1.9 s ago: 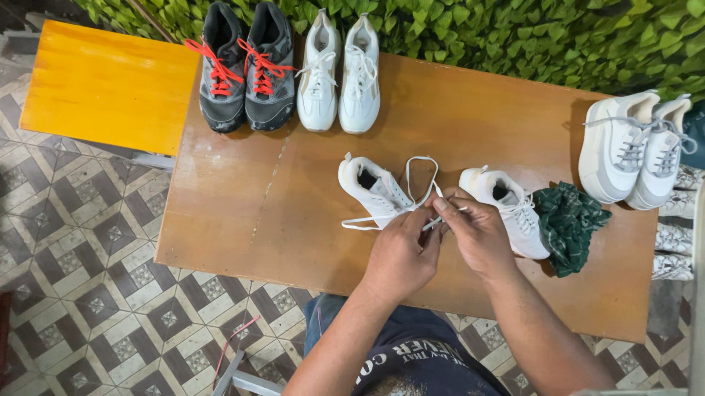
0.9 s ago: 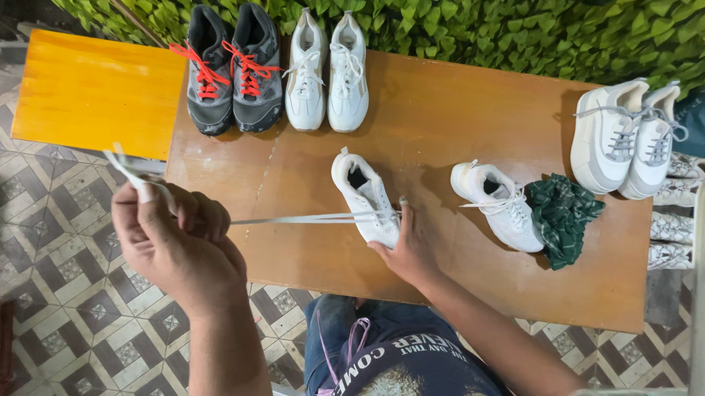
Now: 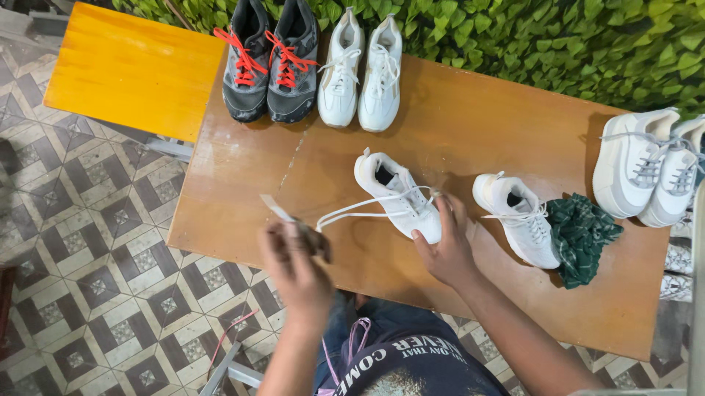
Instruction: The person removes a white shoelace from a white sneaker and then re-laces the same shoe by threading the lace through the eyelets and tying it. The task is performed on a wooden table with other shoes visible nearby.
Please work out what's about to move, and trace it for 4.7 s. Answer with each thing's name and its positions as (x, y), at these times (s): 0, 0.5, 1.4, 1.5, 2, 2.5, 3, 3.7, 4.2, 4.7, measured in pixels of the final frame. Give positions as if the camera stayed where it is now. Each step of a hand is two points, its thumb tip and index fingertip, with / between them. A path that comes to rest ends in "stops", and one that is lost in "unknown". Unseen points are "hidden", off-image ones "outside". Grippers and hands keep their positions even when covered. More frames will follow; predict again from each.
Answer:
white shoelace: (350, 210) (367, 210) (347, 219) (321, 230) (262, 215) (296, 234) (356, 209) (416, 210) (423, 213) (428, 212)
left hand: (292, 229)/(299, 229) (383, 234)/(382, 226) (205, 199)/(226, 192) (122, 203)/(161, 201) (25, 219)/(55, 215) (132, 244)/(148, 242) (335, 247)/(347, 242) (252, 220)/(227, 201) (394, 224)/(387, 199) (402, 215)/(414, 186)
right hand: (413, 234)/(433, 196) (397, 230)/(394, 225) (404, 234)/(442, 204) (404, 233)/(440, 205) (408, 231)/(441, 205) (393, 225)/(407, 197) (353, 257)/(347, 249) outside/(683, 318) (586, 280)/(579, 268) (589, 269)/(575, 270)

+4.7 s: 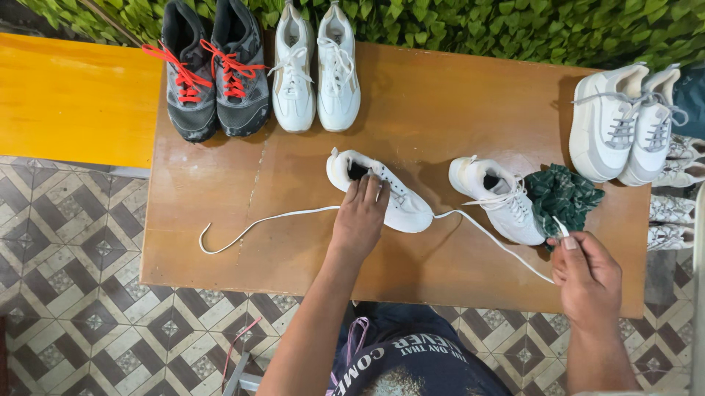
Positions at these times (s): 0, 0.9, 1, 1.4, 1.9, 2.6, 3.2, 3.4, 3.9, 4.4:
white sneaker: (380, 191) (357, 215) (357, 217) (349, 223) (351, 221) (352, 222) (353, 222) (355, 221) stops
white shoelace: (402, 202) (375, 221) (372, 209) (370, 207) (377, 213) (376, 213) (380, 213) (380, 213) (386, 212) (390, 213)
left hand: (375, 210)/(383, 179) (360, 234)/(354, 214) (357, 242)/(355, 216) (363, 240)/(362, 217) (366, 235)/(366, 220) (367, 237)/(368, 228) (366, 240)/(372, 225) (367, 238)/(372, 228) (376, 222)/(375, 221) (377, 221)/(370, 218)
right hand: (568, 241)/(555, 244) (598, 222)/(598, 216) (652, 230)/(654, 224) (410, 247)/(414, 242) (382, 234)/(390, 227) (377, 238)/(388, 231) (381, 235)/(387, 226) (379, 237)/(388, 226) (384, 227)/(390, 226) (384, 225)/(390, 220)

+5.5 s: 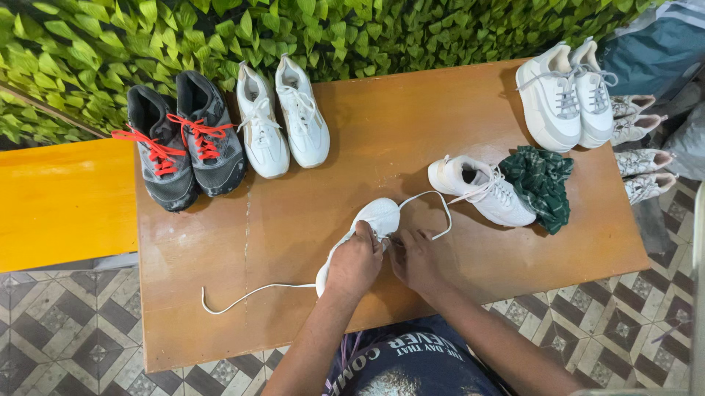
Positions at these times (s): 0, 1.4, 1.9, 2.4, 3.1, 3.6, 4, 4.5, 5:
white sneaker: (358, 244) (362, 258) (362, 258) (360, 260) (344, 271) (341, 274) (348, 258) (353, 259) (355, 261)
white shoelace: (383, 238) (365, 238) (363, 239) (367, 238) (345, 249) (341, 251) (352, 233) (368, 226) (356, 239)
left hand: (380, 241)/(365, 238) (351, 247)/(356, 236) (356, 246)/(355, 242) (360, 242)/(355, 239) (309, 239)/(314, 243) (309, 258)/(311, 250) (320, 229)/(324, 226) (320, 229)/(316, 222) (322, 230)/(323, 224)
right hand: (389, 245)/(394, 238) (368, 245)/(373, 241) (368, 245)/(374, 237) (370, 246)/(376, 237) (379, 260)/(390, 243) (365, 231)/(382, 218) (390, 198)/(396, 179) (443, 199)/(448, 173) (360, 273)/(372, 268)

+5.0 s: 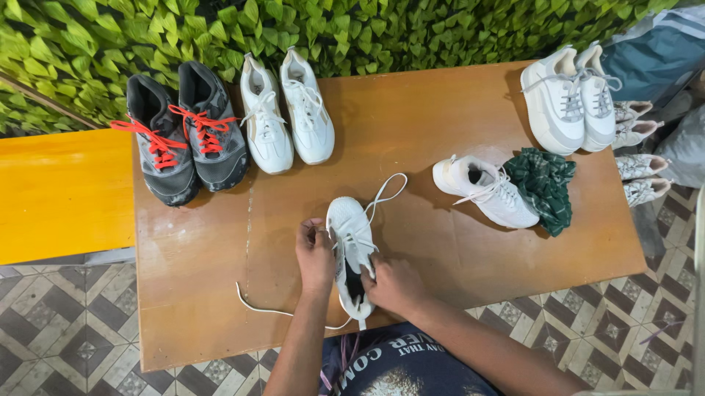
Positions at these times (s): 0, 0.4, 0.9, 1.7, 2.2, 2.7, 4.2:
white sneaker: (352, 259) (355, 253) (364, 245) (382, 234) (382, 233) (379, 238) (316, 237)
white shoelace: (355, 236) (325, 245) (277, 256) (313, 238) (313, 238) (361, 233) (336, 234)
left hand: (319, 227)/(320, 221) (213, 269)/(207, 259) (75, 331)/(63, 318) (362, 232)/(359, 206) (367, 222)/(366, 219) (361, 238)/(360, 238) (318, 263)/(319, 244)
right hand: (358, 271)/(370, 266) (369, 264)/(380, 273) (381, 255)/(389, 259) (398, 207)/(401, 197) (384, 234)/(397, 216) (393, 229)/(399, 218) (527, 250)/(524, 237)

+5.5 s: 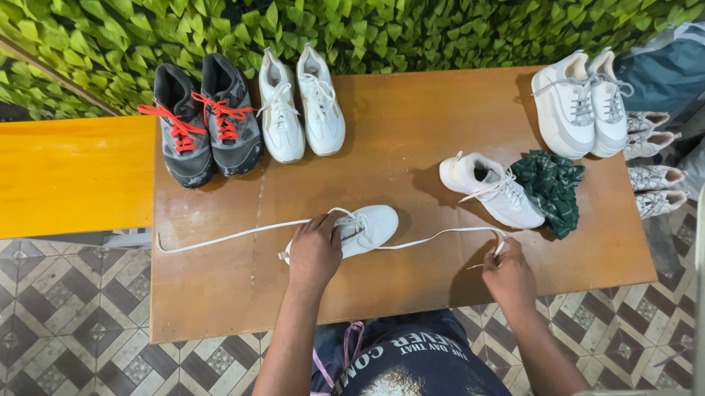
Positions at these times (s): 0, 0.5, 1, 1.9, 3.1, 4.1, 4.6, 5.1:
white shoelace: (358, 231) (361, 230) (360, 232) (346, 222) (348, 225) stops
right hand: (486, 254)/(504, 238) (479, 271)/(484, 262) (435, 247)/(435, 246) (353, 232)/(359, 227) (381, 232)/(385, 229) (402, 255)/(407, 249) (403, 254)/(406, 249) (376, 246)/(382, 242)

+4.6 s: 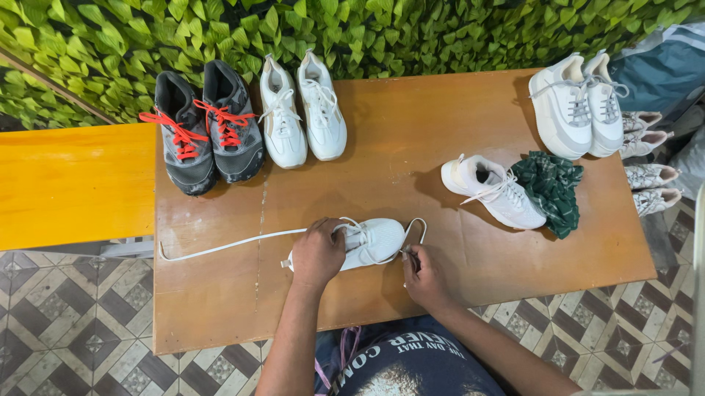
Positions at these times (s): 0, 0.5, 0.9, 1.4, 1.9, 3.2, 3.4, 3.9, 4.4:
white shoelace: (357, 231) (356, 228) (350, 225) (360, 233) (357, 216) (412, 225) stops
left hand: (341, 232)/(341, 226) (340, 230)/(339, 226) (341, 234)/(342, 230) (345, 240)/(353, 232) (344, 247)/(320, 228) (336, 256)/(341, 256) stops
right hand: (405, 256)/(408, 251) (379, 249)/(384, 244) (354, 237)/(362, 234) (434, 220)/(436, 211) (380, 214)/(377, 221) (407, 253)/(397, 253) (370, 261)/(370, 256) (361, 260)/(361, 256) (359, 263)/(359, 254)

